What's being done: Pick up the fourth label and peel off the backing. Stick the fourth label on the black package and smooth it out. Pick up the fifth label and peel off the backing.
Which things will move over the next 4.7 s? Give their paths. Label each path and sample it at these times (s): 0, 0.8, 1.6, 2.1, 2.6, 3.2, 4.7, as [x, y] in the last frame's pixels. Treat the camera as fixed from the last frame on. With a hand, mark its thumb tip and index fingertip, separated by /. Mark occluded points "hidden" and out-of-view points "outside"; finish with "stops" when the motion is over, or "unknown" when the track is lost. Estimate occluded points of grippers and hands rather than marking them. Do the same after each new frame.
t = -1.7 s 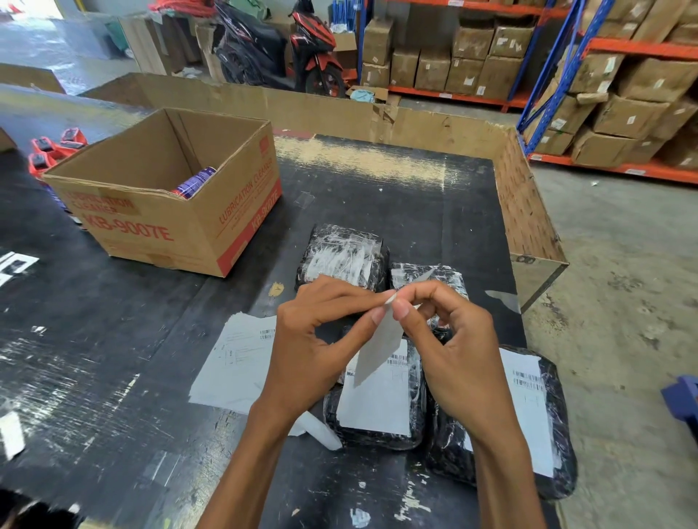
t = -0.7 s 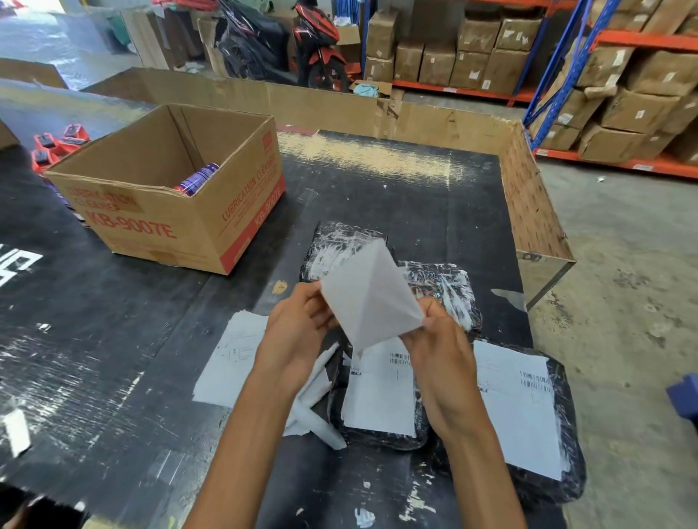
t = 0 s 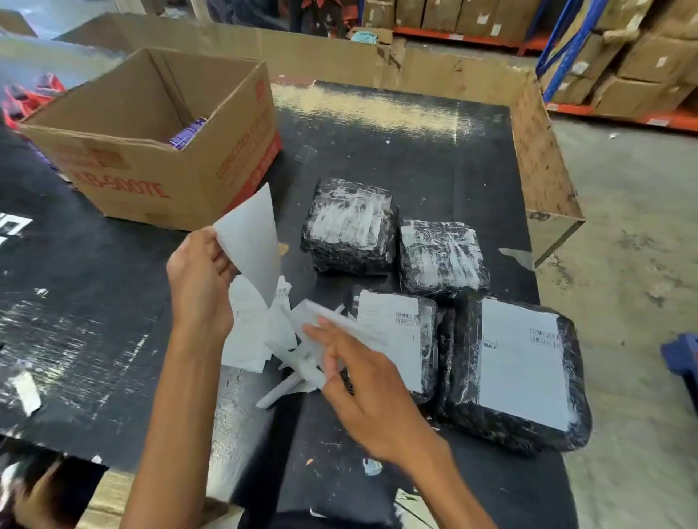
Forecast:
white shipping label: [251, 240] [351, 308] [377, 215] [350, 194] [344, 201] [348, 203] [393, 339]
black wrapped package: [350, 224] [350, 224] [350, 224] [350, 224] [350, 224] [349, 215] [394, 347]
translucent label backing sheet: [333, 327] [310, 389] stops
left hand: [211, 231]/[226, 231] [329, 280]/[334, 294] [334, 272]/[351, 263] [313, 211]/[314, 224] [314, 188]/[308, 179] [332, 185]/[317, 166] [247, 329]/[235, 307]
right hand: [324, 373]/[308, 372] [419, 264]/[364, 311] [417, 218]/[410, 221] [368, 209]/[378, 202] [370, 188]/[382, 161] [373, 191]/[387, 173] [277, 322]/[291, 297]

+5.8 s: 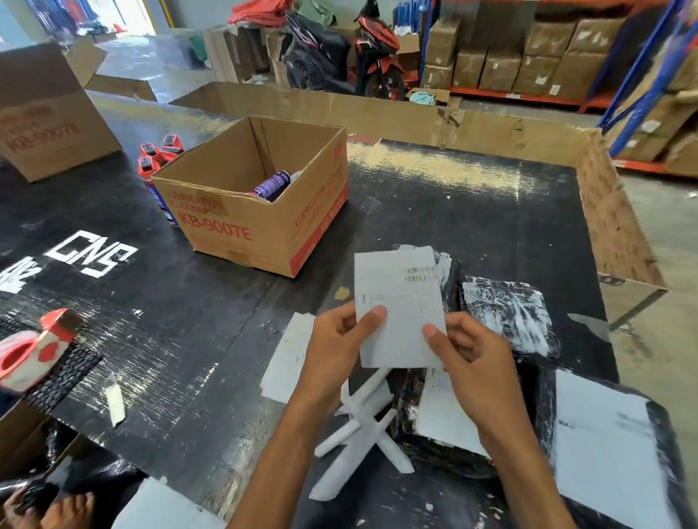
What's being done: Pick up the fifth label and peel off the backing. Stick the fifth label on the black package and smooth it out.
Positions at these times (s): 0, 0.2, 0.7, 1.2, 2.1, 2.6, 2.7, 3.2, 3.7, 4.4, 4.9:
white shipping label: [399, 308] [431, 295] [450, 282] [469, 312] [504, 377] [395, 309] [374, 294] [297, 280] [378, 330] [546, 271] [514, 305]
translucent label backing sheet: hidden hidden hidden hidden hidden [531, 358] [577, 363] [366, 386] [365, 408] hidden hidden
left hand: [379, 309]/[388, 301] [410, 293]/[418, 283] [426, 275]/[435, 267] [445, 291]/[446, 292] [488, 330]/[503, 334] [350, 295]/[355, 306] [326, 294]/[332, 300] [262, 283]/[278, 294] [360, 313]/[366, 333] [500, 273]/[496, 289] [485, 295]/[478, 308]
right hand: [428, 327]/[422, 325] [472, 340]/[471, 339] [507, 343]/[498, 343] [509, 344]/[505, 343] [510, 344]/[510, 351] [591, 371]/[557, 325] [651, 379]/[631, 360] [339, 433]/[343, 406] [448, 326]/[413, 341] [570, 256]/[557, 242] [518, 311]/[521, 297]

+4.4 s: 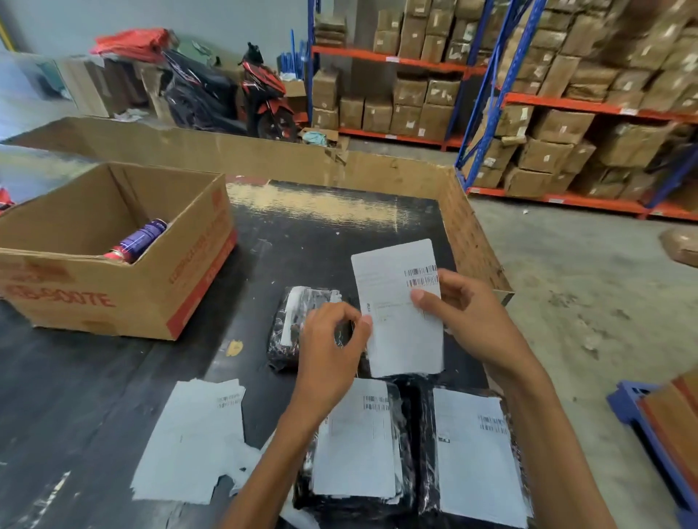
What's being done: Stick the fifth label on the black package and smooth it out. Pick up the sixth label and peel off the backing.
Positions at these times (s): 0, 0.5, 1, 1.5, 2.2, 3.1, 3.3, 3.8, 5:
white shipping label: [399, 309] [397, 330] [395, 338] [397, 324] [416, 292] [495, 442] stops
white shipping label: hidden hidden hidden hidden hidden hidden hidden [200, 427] [260, 307]
black wrapped package: [395, 339] [395, 339] [395, 339] [395, 339] [418, 298] [491, 460] stops
left hand: [367, 313]/[365, 329] [371, 327]/[367, 340] [372, 331]/[355, 320] [389, 316]/[368, 294] [396, 285]/[376, 260] [431, 416]/[415, 358] [270, 406]/[272, 372] [181, 465]/[165, 461] [239, 307]/[245, 299]
right hand: [414, 293]/[405, 281] [401, 336]/[404, 322] [415, 327]/[409, 305] [402, 325]/[403, 301] [425, 293]/[455, 276] [489, 394]/[524, 353] [322, 379]/[319, 351] [221, 425]/[237, 419] [317, 356]/[309, 363]

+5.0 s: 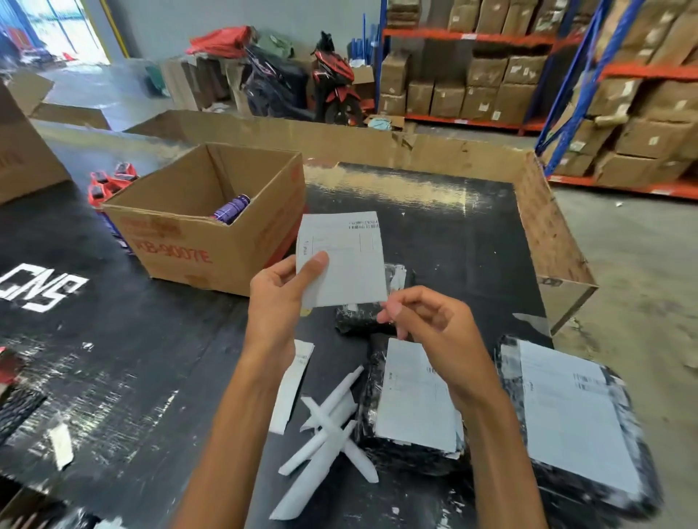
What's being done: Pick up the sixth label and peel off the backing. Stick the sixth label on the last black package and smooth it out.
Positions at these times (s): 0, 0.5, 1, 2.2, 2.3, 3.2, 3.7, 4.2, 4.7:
white shipping label: [341, 260] [345, 265] [374, 292] [397, 305] [386, 302] [258, 285] [304, 312] [402, 281] [377, 278]
translucent label backing sheet: hidden hidden hidden hidden [407, 293] [330, 418] [325, 453] stops
left hand: [325, 257]/[328, 252] [328, 263]/[331, 258] [353, 281]/[361, 285] [378, 301]/[394, 298] [365, 292]/[385, 294] [228, 270]/[242, 275] [271, 303]/[288, 307] [386, 373]/[375, 308] [344, 278]/[346, 291]
right hand: [392, 305]/[385, 311] [392, 308]/[388, 314] [407, 305]/[402, 312] [405, 310]/[407, 315] [414, 308]/[420, 315] [309, 464]/[306, 450] [352, 390]/[343, 384] [405, 278]/[399, 271] [391, 272]/[381, 262]

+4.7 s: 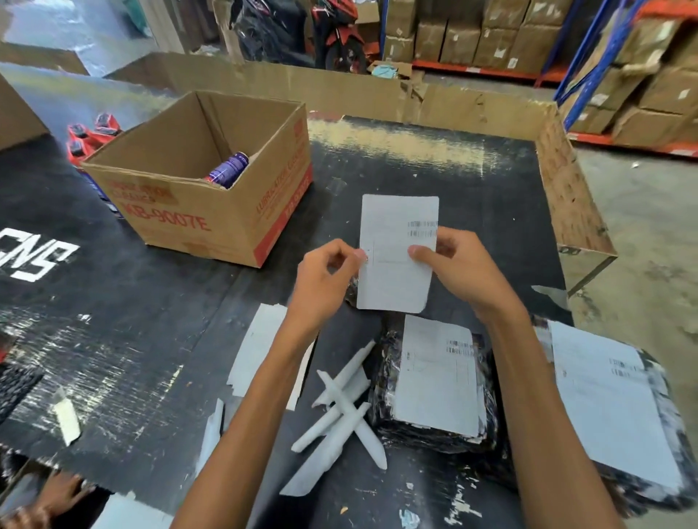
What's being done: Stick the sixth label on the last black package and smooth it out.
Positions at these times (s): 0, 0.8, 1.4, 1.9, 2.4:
white shipping label: [397, 253] [392, 254] [386, 258] [394, 233] [436, 343]
black wrapped package: [388, 263] [388, 263] [388, 263] [395, 240] [441, 353]
left hand: [359, 253]/[362, 267] [364, 244]/[357, 250] [376, 245]/[374, 225] [375, 219]/[372, 199] [416, 313]/[411, 276]
right hand: [413, 246]/[401, 235] [410, 255]/[419, 240] [396, 247]/[404, 228] [408, 215]/[412, 196] [457, 315]/[465, 279]

